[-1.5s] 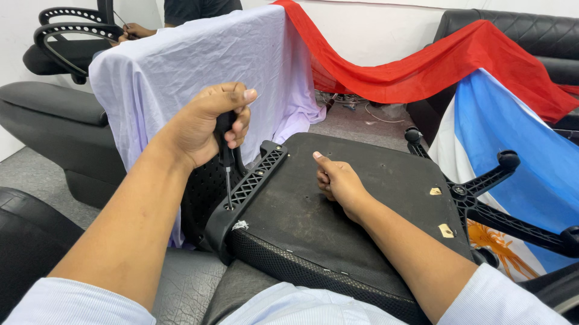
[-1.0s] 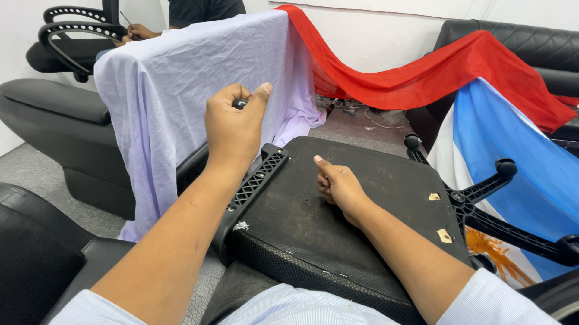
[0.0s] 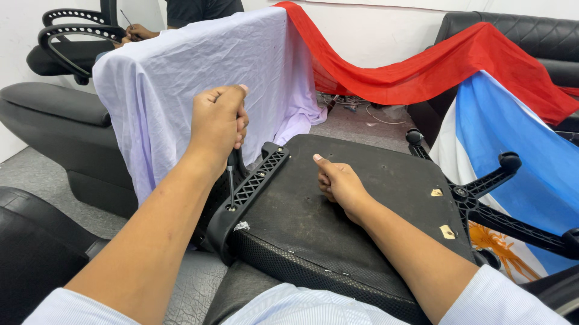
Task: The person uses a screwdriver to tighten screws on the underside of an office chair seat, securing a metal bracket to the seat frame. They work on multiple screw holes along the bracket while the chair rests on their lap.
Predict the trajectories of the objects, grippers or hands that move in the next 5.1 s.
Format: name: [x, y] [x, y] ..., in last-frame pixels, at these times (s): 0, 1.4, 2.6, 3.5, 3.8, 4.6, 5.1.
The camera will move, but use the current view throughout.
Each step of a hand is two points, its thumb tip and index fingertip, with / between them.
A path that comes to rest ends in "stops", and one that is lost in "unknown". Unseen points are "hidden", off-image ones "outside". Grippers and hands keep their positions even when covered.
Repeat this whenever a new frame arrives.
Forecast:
black-handled screwdriver: [230, 160] [233, 150] [223, 148] [229, 148] [225, 151] [232, 147] [227, 154]
left hand: [245, 89]/[240, 113] [244, 95]/[244, 120] [227, 90]/[234, 109] [233, 91]/[233, 106] [235, 95]/[226, 106] [235, 90]/[241, 115] [231, 90]/[232, 120]

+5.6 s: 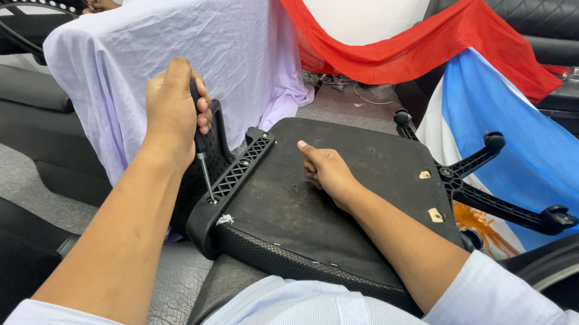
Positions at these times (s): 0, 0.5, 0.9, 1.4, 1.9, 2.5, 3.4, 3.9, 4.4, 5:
black-handled screwdriver: [199, 141] [202, 139] [213, 143] [205, 135] [195, 141] [218, 138] [202, 141] [199, 142] [217, 148] [216, 136]
left hand: [187, 65]/[198, 91] [205, 76]/[213, 94] [215, 65]/[221, 91] [196, 63]/[209, 88] [192, 67]/[193, 88] [220, 70]/[229, 95] [207, 68]/[199, 91] [204, 69]/[191, 96] [239, 87]/[221, 108] [225, 67]/[231, 98]

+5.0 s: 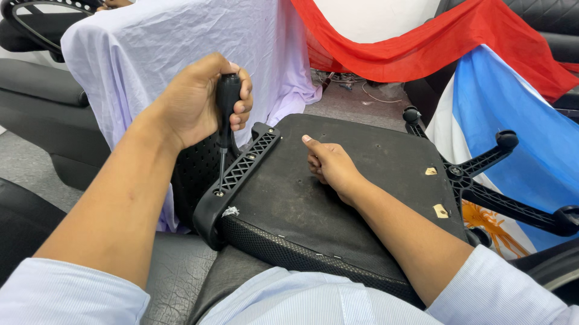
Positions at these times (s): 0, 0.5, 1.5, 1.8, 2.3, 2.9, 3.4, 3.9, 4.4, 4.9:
black-handled screwdriver: [224, 131] [223, 131] [215, 131] [208, 132] [203, 129] [213, 159] [205, 127] [213, 163] [220, 132] [210, 80]
left hand: [235, 63]/[240, 93] [239, 62]/[237, 89] [220, 63]/[220, 85] [199, 56]/[208, 81] [197, 63]/[203, 87] [211, 53]/[214, 89] [198, 58]/[211, 84] [209, 56]/[219, 82] [229, 66]/[240, 84] [219, 58]/[223, 90]

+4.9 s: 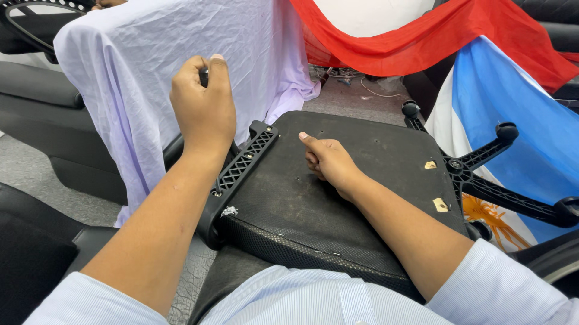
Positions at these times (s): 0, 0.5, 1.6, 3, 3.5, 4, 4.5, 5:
black-handled screwdriver: [204, 79] [220, 131] [222, 132] [215, 141] [214, 143] [217, 144] [221, 132] [222, 83]
left hand: [214, 56]/[219, 89] [241, 69]/[231, 87] [235, 63]/[238, 81] [236, 60]/[216, 80] [237, 60]/[216, 81] [240, 61]/[221, 81] [234, 59]/[239, 88] [231, 63]/[232, 92]

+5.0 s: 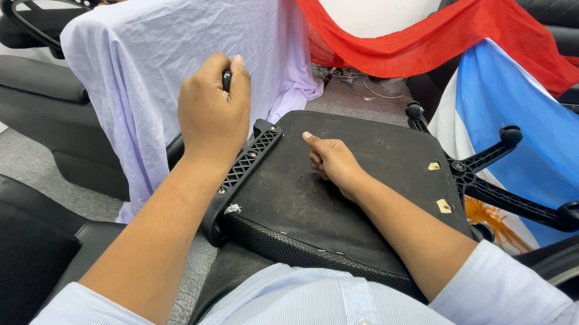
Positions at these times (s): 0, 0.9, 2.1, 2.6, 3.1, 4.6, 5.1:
black-handled screwdriver: [227, 81] [221, 126] [224, 134] [222, 145] [224, 129] [220, 134] [216, 131]
left hand: [237, 61]/[236, 91] [224, 56]/[229, 75] [229, 57]/[236, 80] [250, 69]/[233, 77] [222, 58]/[234, 84] [241, 61]/[237, 80] [227, 60]/[217, 76]

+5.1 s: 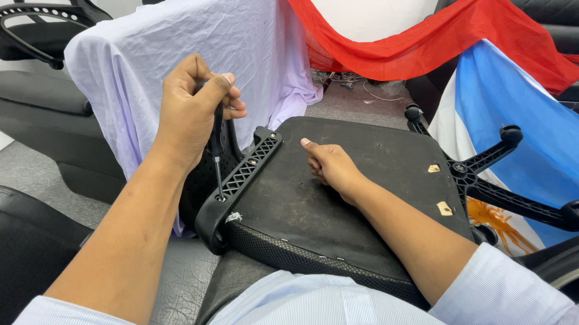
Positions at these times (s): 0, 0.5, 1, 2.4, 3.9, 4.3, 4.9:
black-handled screwdriver: [215, 139] [218, 139] [217, 138] [212, 139] [216, 154] [205, 136] [212, 135]
left hand: [223, 71]/[215, 86] [229, 61]/[227, 91] [227, 68]/[216, 86] [213, 68]/[212, 85] [231, 70]/[217, 87] [185, 62]/[204, 85] [215, 63]/[208, 84]

